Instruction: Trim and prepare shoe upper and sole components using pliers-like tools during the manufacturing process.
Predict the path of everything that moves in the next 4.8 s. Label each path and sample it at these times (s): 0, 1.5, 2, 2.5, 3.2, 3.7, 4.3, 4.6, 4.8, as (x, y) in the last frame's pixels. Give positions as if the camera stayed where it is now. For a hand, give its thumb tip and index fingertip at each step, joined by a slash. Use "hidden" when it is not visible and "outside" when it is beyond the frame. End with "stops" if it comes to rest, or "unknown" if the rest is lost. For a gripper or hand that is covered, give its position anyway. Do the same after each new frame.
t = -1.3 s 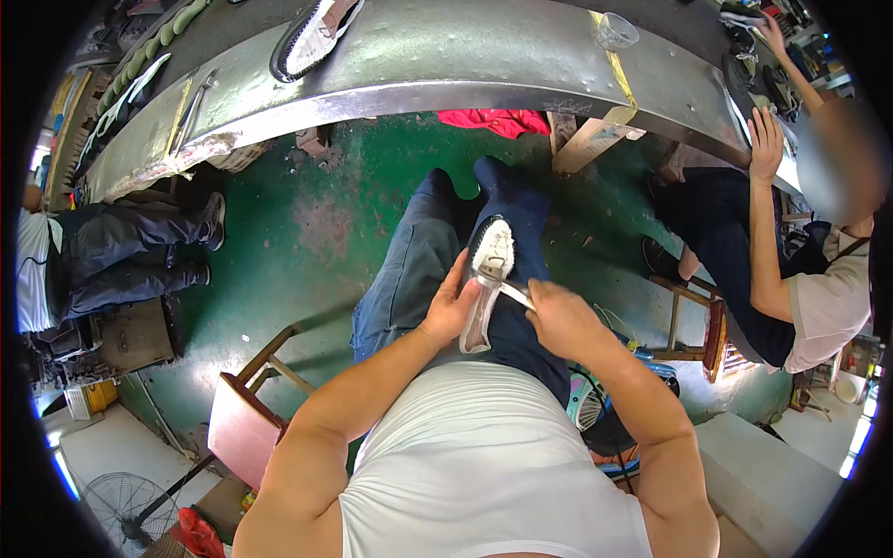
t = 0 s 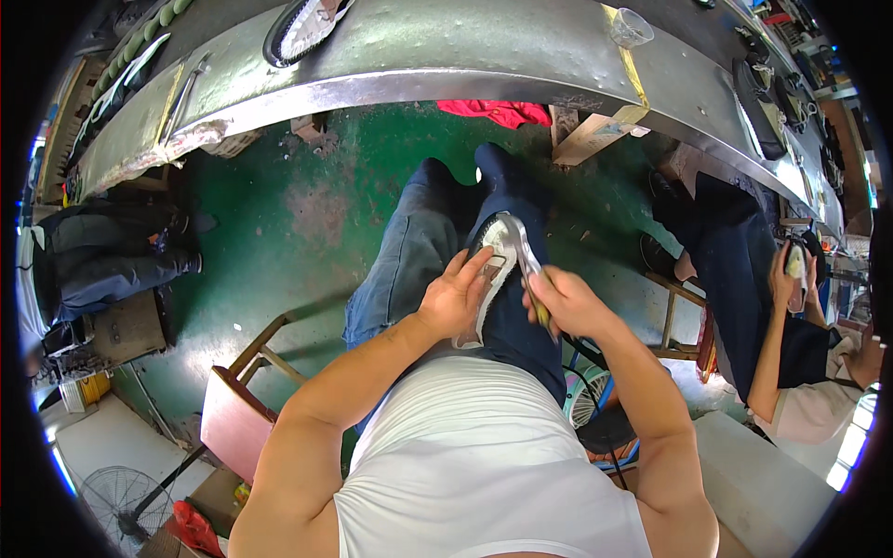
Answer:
metal lasting pliers: (530, 271) (538, 292) (526, 280) (526, 257) (527, 274) (501, 297) (477, 262) (487, 267) (515, 332)
black and olive lasted loafer: (488, 273) (465, 269) outside outside outside stops
black and olive lasted loafer: (307, 25) (307, 25) (307, 25) (318, 51) (339, 97) (456, 289) (449, 283) (454, 280) (456, 264)
left hand: (480, 281)/(487, 249) (471, 231)/(482, 238) outside outside (337, 40)/(336, 12) (453, 268)/(445, 222) (434, 240)/(431, 210) (442, 247)/(443, 210) (451, 263)/(440, 202)
right hand: (528, 280)/(528, 301) (543, 306)/(535, 319) (535, 285)/(521, 300) (538, 257)/(517, 278) (537, 283)/(522, 300) (507, 340)/(500, 326) (482, 285)/(483, 277) (494, 297)/(491, 273) (525, 343)/(521, 306)

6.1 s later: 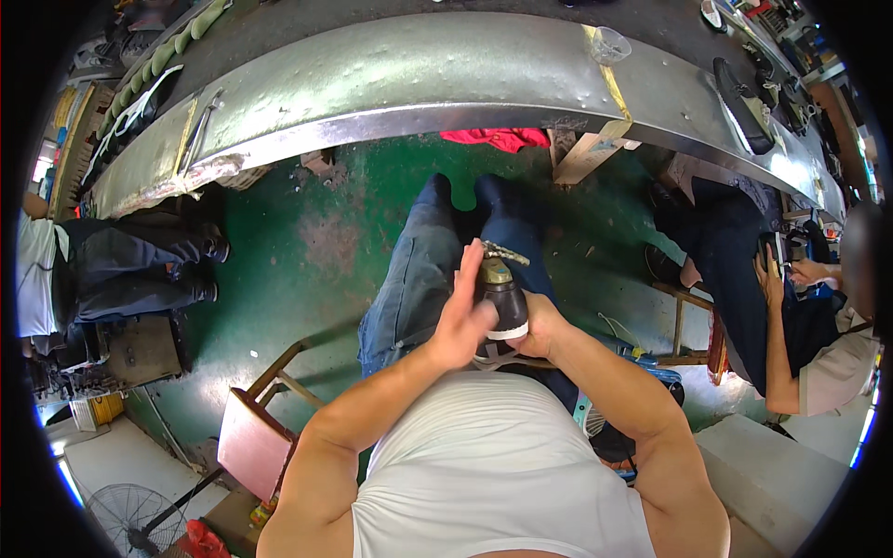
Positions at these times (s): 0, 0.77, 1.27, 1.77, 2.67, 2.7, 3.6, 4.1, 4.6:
metal lasting pliers: (513, 361) (513, 361) (513, 361) (517, 357) (535, 335) (532, 332) (509, 284) (503, 270) (509, 303)
black and olive lasted loafer: (501, 300) (490, 279) (489, 273) (486, 255) (488, 300) (488, 300) (491, 288) (489, 291) (487, 295)
left hand: (489, 296)/(476, 246) (476, 306)/(469, 246) (471, 299)/(471, 237) (473, 259)/(465, 238) (473, 341)/(465, 292) (475, 341)/(466, 291) (465, 289)/(463, 269) (491, 316)/(484, 278) (480, 332)/(454, 289)
right hand: (516, 283)/(490, 290) (504, 257)/(490, 245) (492, 308)/(487, 238) (535, 371)/(534, 329) (561, 367)/(554, 361) (559, 356)/(550, 346) (528, 312)/(535, 299) (513, 287)/(527, 291) (516, 324)/(528, 329)

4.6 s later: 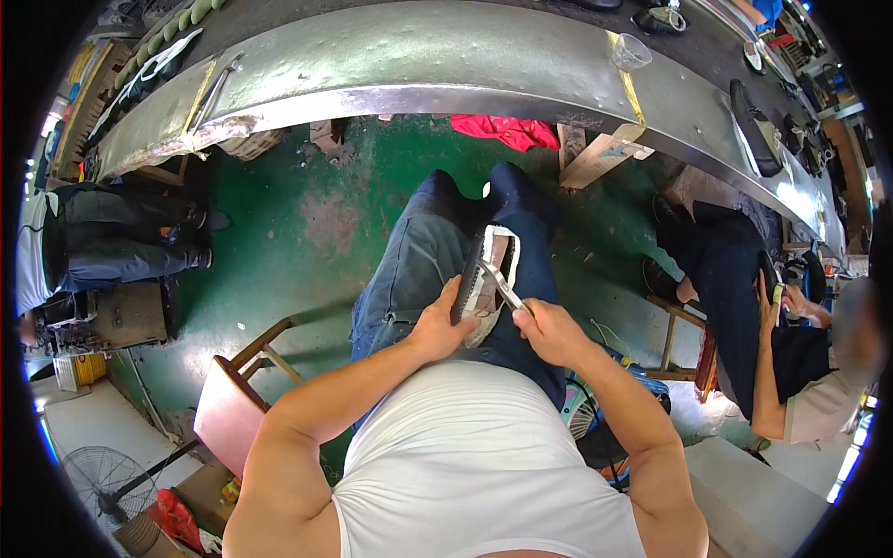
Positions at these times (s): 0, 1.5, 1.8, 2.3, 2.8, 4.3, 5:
metal lasting pliers: (508, 293) (524, 303) (525, 302) (527, 281) (512, 299) (525, 330) (530, 315)
left hand: (475, 320)/(453, 275) (476, 281)/(469, 269) (484, 279)/(471, 284) (472, 259)/(474, 257) (487, 265)/(480, 251) (497, 302)/(476, 257) (484, 343)/(473, 267)
right hand: (513, 315)/(523, 323) (527, 336)/(533, 334) (529, 335)/(531, 337) (541, 304)/(554, 304) (509, 325)/(518, 327) (539, 347)/(543, 356) (541, 338)/(542, 334)

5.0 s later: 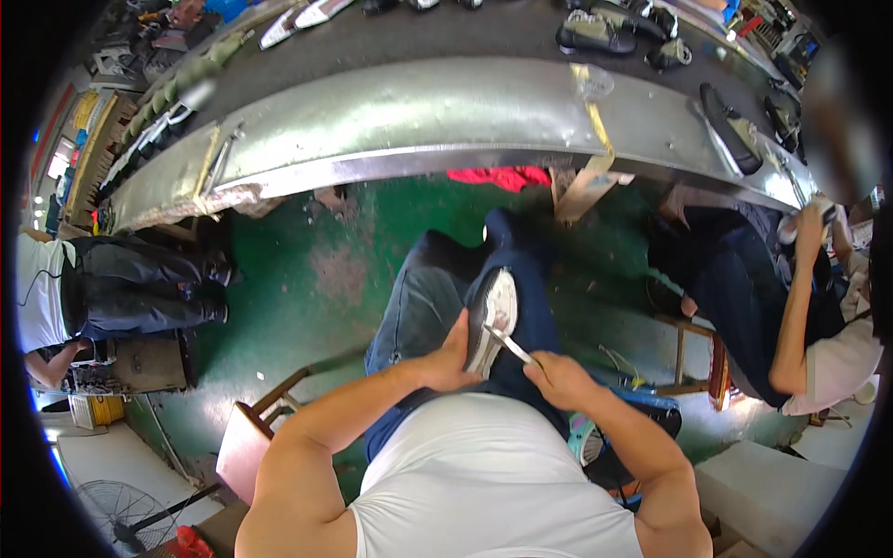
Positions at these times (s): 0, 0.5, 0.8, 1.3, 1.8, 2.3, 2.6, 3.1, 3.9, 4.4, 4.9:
metal lasting pliers: (513, 347) (634, 215) (673, 115) (670, 126) (668, 130) (661, 122) (651, 117) (580, 211) (492, 324) (483, 306) (474, 306)
black and olive lasted loafer: (490, 321) (447, 274) (369, 86) (354, 31) stops
black and olive lasted loafer: hidden outside outside outside outside outside (477, 23) (379, 91) (439, 316) stops
black and olive lasted loafer: hidden outside outside outside outside outside (434, 24) (314, 103) (321, 110) stops
left hand: (479, 378)/(461, 309) (443, 239)/(452, 232) (395, 59)/(379, 56) (414, 32)/(402, 19) outside outside (439, 42)/(413, 45) (374, 140)/(355, 96) (433, 280)/(427, 251) (437, 285)/(437, 258) (433, 273)/(432, 252)
right hand: (528, 368)/(532, 365) (635, 251)/(641, 240) (674, 139)/(686, 130) (675, 142)/(688, 132) (669, 147)/(684, 133) (663, 139)/(678, 127) (655, 132)/(670, 123) (582, 238)/(585, 238) (497, 360)/(496, 345) (480, 328)/(487, 331) (494, 335)/(492, 315)

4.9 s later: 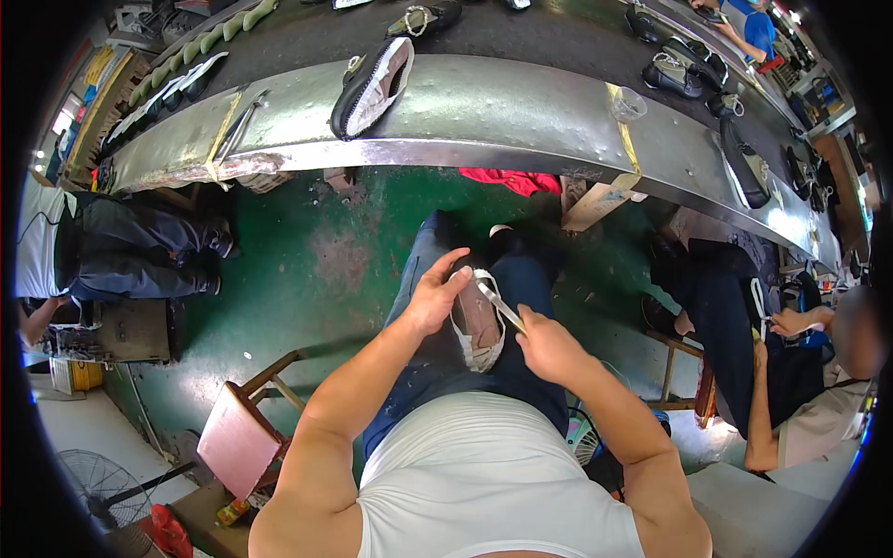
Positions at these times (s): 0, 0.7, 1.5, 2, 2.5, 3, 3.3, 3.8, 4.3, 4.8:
metal lasting pliers: (504, 308) (518, 304) (532, 333) (527, 361) (511, 359) (541, 336) (523, 306) (537, 311) (538, 322) (573, 336)
black and olive lasted loafer: (476, 317) (499, 350) (498, 327) (511, 326) (494, 323) (504, 323) (505, 325) (499, 336) (501, 339) (502, 324)
left hand: (470, 271)/(467, 250) (496, 387)/(491, 318) (474, 343)/(489, 318) (489, 370)/(474, 314) (464, 324)/(464, 314) (491, 344)/(501, 315) (494, 349)/(507, 316) (487, 357)/(469, 325) (487, 383)/(475, 321) (506, 320)/(505, 249)
right hand: (521, 339)/(520, 319) (511, 331)/(510, 313) (516, 347)/(521, 333) (538, 369)/(537, 350) (529, 376)/(532, 363) (550, 359)/(560, 355) (531, 326)/(545, 327) (540, 316)/(543, 333) (540, 327)/(538, 343) (560, 357)/(558, 348)

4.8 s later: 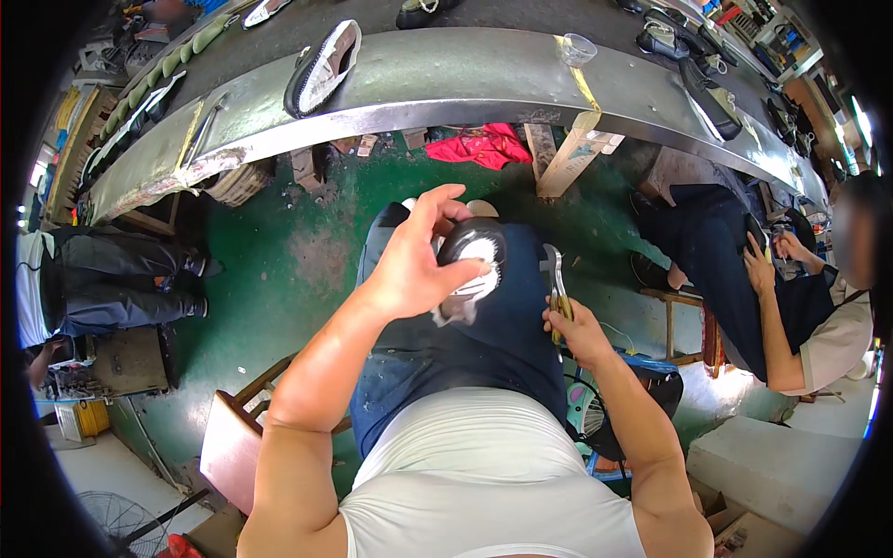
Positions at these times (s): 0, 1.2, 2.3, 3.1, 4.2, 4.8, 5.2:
metal lasting pliers: (558, 289) (498, 303) (494, 276) (536, 299) (531, 283) (529, 289) (493, 307)
black and olive lasted loafer: (470, 268) (473, 293) (476, 289) (451, 253) outside stops
black and olive lasted loafer: (322, 67) (322, 67) (322, 67) (322, 67) (298, 98) (452, 301) (455, 305)
left hand: (477, 268)/(462, 193) (468, 293)/(454, 268) (476, 304)/(451, 268) (446, 218)/(458, 221) (351, 33)/(339, 27) (443, 265)/(430, 227) (439, 270)/(438, 237)
right hand: (549, 312)/(545, 305) (509, 326)/(515, 314) (504, 290)/(514, 302) (543, 307)/(530, 320) (544, 285)/(523, 306) (528, 318)/(527, 314) (490, 332)/(482, 328)

